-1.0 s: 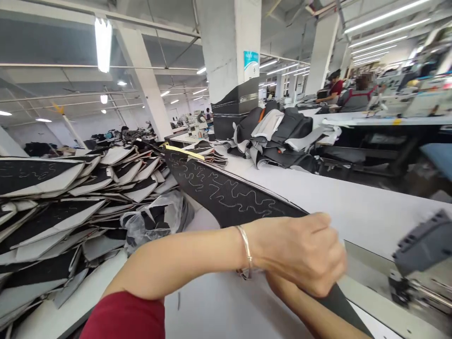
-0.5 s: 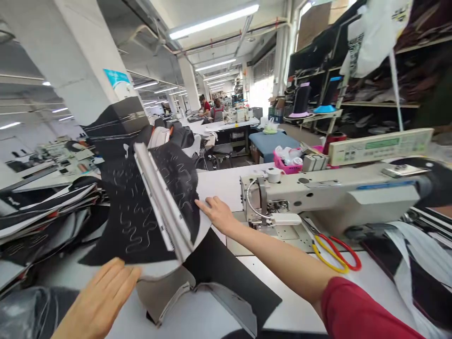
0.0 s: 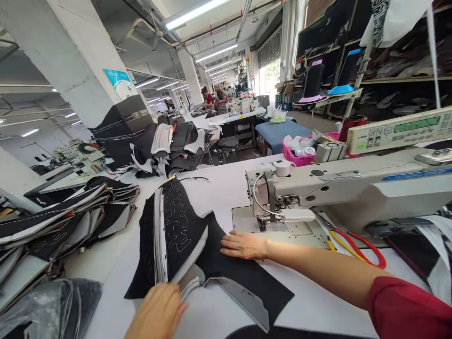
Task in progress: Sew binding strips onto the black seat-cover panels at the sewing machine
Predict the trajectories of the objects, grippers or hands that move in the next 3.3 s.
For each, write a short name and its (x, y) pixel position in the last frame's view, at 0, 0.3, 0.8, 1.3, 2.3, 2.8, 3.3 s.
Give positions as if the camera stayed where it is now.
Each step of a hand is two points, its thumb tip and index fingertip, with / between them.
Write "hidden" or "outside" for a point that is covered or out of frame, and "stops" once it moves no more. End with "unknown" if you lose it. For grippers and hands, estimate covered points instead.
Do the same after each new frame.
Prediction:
black embroidered panel with grey strip: (167, 235) (165, 237) (171, 224) (209, 219) (216, 222) stops
plain black panel with grey edging: (237, 266) (236, 270) (229, 281) (274, 289) (286, 286) (286, 286) (288, 277)
left hand: (176, 304)/(179, 303) (204, 247)/(208, 240) (201, 249)/(209, 243) (248, 238)/(252, 238) (252, 245)/(261, 244) (253, 246)/(260, 244) (258, 239)/(265, 236)
right hand: (233, 252)/(222, 252) (218, 243)/(213, 242) (222, 251)/(215, 243) (258, 258)/(247, 258) (263, 265)/(261, 267) unknown

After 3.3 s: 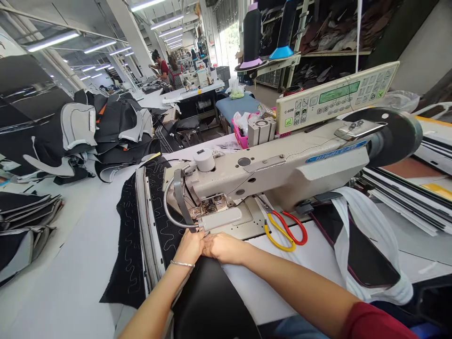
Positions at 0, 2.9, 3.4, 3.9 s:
black embroidered panel with grey strip: (147, 234) (147, 204) (148, 226) (144, 249)
plain black panel with grey edging: (208, 299) (224, 266) (218, 288) outside
left hand: (199, 240)/(208, 233) (205, 233)/(209, 228) (204, 236)/(209, 232) (224, 265)/(226, 254)

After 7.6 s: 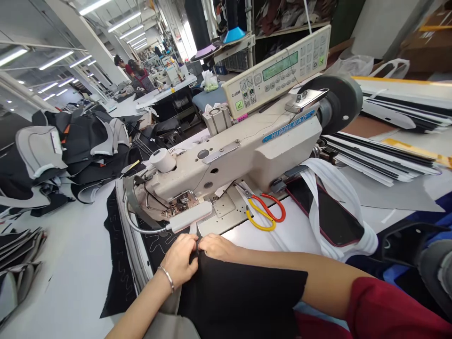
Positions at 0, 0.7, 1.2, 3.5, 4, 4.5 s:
black embroidered panel with grey strip: (134, 252) (128, 244) (131, 241) (130, 243) (135, 243) (135, 243)
plain black panel with grey edging: (237, 297) (236, 294) (231, 289) (197, 290) (200, 292) (207, 298)
left hand: (191, 259)/(198, 252) (172, 256)/(188, 237) (177, 246)/(192, 232) unknown
right hand: (201, 252)/(201, 252) (203, 250)/(201, 253) (200, 246)/(199, 249) (201, 281)/(185, 275) (208, 279)/(190, 275) (207, 278)/(189, 275)

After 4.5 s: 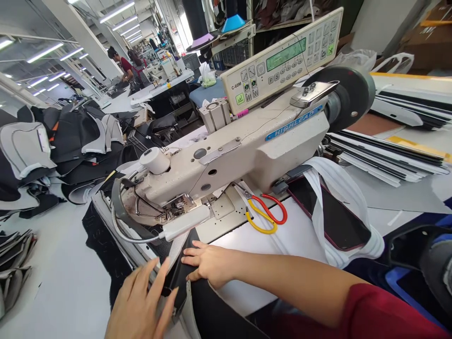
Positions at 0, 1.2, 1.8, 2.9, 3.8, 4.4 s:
black embroidered panel with grey strip: (124, 250) (114, 262) (117, 260) (108, 257) (115, 254) (116, 256)
plain black panel with grey edging: (205, 306) (206, 306) (200, 322) (198, 293) (197, 304) (197, 305)
right hand: (204, 284)/(186, 281) (196, 269)/(190, 263) (194, 290)/(196, 289) (192, 263)/(191, 260) (196, 281)/(198, 279) (198, 282)/(199, 281)

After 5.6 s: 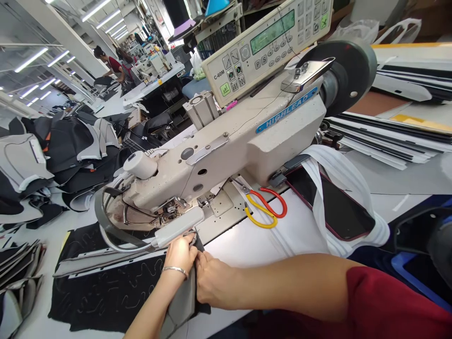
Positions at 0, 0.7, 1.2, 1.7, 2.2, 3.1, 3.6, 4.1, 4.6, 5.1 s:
black embroidered panel with grey strip: (109, 273) (105, 261) (106, 260) (102, 263) (106, 262) (105, 264) (103, 264) (114, 261) (114, 263) (108, 268)
plain black panel with grey edging: (195, 301) (193, 286) (194, 285) (194, 286) (191, 283) (198, 241) (197, 263) (196, 244) (186, 265) (197, 246)
left hand: (189, 246)/(194, 235) (189, 238)/(193, 238) (189, 238)/(193, 239) (190, 237)/(193, 238) (188, 238)/(193, 233) (191, 237)/(196, 238) (190, 234)/(193, 236) (188, 242)/(189, 230) (182, 237)/(188, 233) (191, 242)/(195, 233)
right hand: (202, 286)/(202, 281) (197, 271)/(191, 257) (195, 269)/(190, 256) (197, 269)/(191, 259) (203, 279)/(206, 283) (200, 277)/(202, 277) (204, 280)/(202, 275) (201, 286)/(199, 275) (196, 285)/(191, 266) (200, 291)/(197, 278)

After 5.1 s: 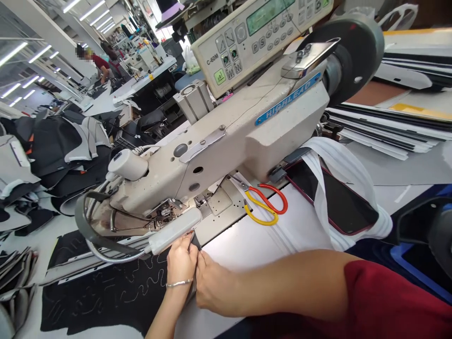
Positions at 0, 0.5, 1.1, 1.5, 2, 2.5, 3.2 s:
black embroidered panel with grey strip: (100, 278) (96, 272) (94, 272) (93, 271) (94, 272) (85, 281) (85, 266)
plain black panel with grey edging: (196, 247) (195, 257) (195, 257) (194, 256) (194, 242) (192, 247) (190, 238)
left hand: (190, 243)/(193, 234) (188, 234)/(192, 238) (187, 231)/(189, 230) (187, 233)/(190, 231) (188, 243)/(189, 232) (189, 252)/(197, 248) (179, 246)/(186, 233)
right hand: (201, 294)/(197, 280) (200, 273)/(196, 260) (198, 268)/(195, 258) (199, 270)/(195, 258) (203, 271)/(202, 270) (203, 272)/(202, 270) (190, 271)/(184, 254)

